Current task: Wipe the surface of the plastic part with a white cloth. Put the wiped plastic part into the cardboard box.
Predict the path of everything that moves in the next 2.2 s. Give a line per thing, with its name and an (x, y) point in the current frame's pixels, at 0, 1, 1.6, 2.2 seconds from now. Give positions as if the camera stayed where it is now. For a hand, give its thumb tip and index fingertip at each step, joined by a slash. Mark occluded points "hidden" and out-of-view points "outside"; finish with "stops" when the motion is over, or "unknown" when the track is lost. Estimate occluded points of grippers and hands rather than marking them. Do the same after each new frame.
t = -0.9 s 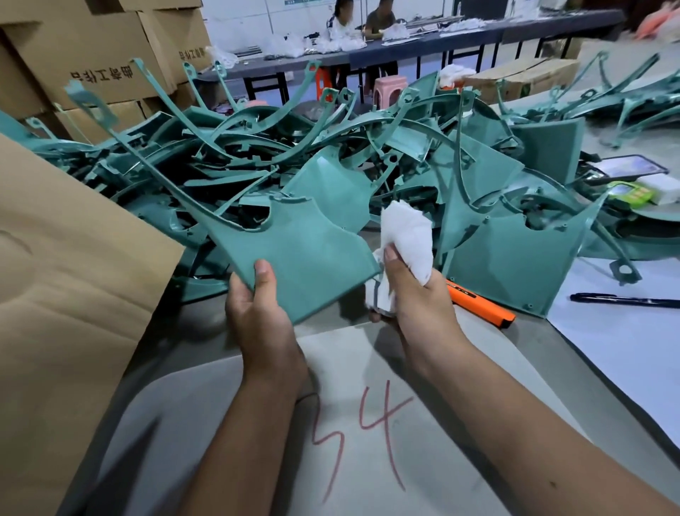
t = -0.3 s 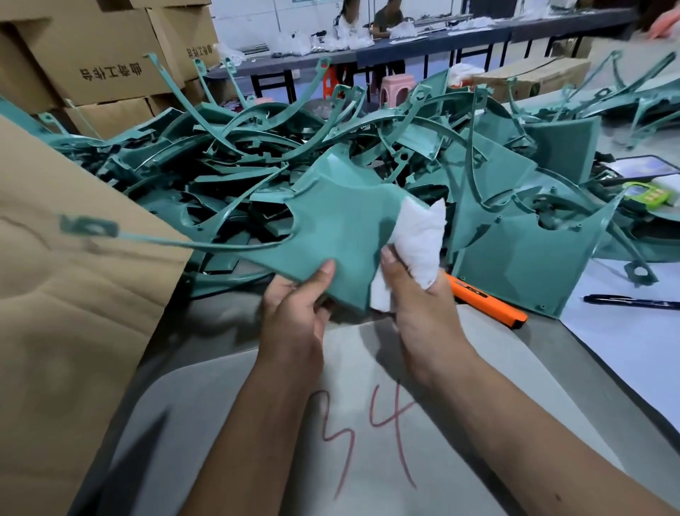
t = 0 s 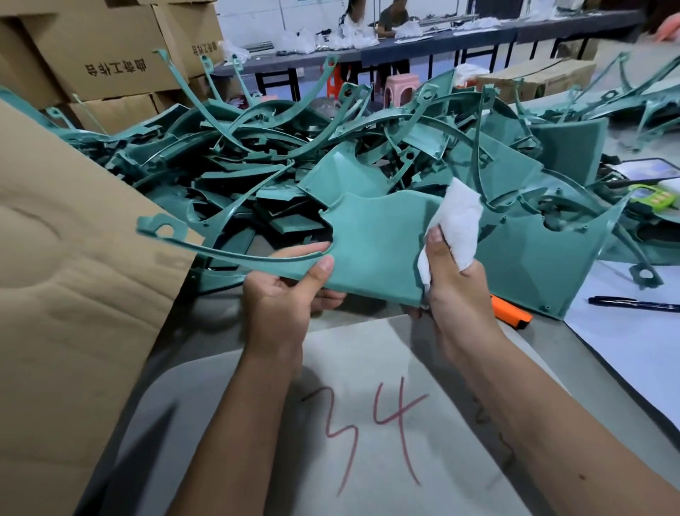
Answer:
green plastic part with long curved arm: (372, 245) (355, 239) (310, 222) (396, 185)
white cloth: (456, 226) (409, 244) (350, 325) (350, 325)
left hand: (327, 262)/(326, 250) (332, 255)/(346, 279) (288, 251)/(290, 247) (139, 152)/(234, 186)
right hand: (428, 229)/(405, 254) (387, 255)/(381, 273) (366, 297)/(348, 297) (418, 197)/(420, 205)

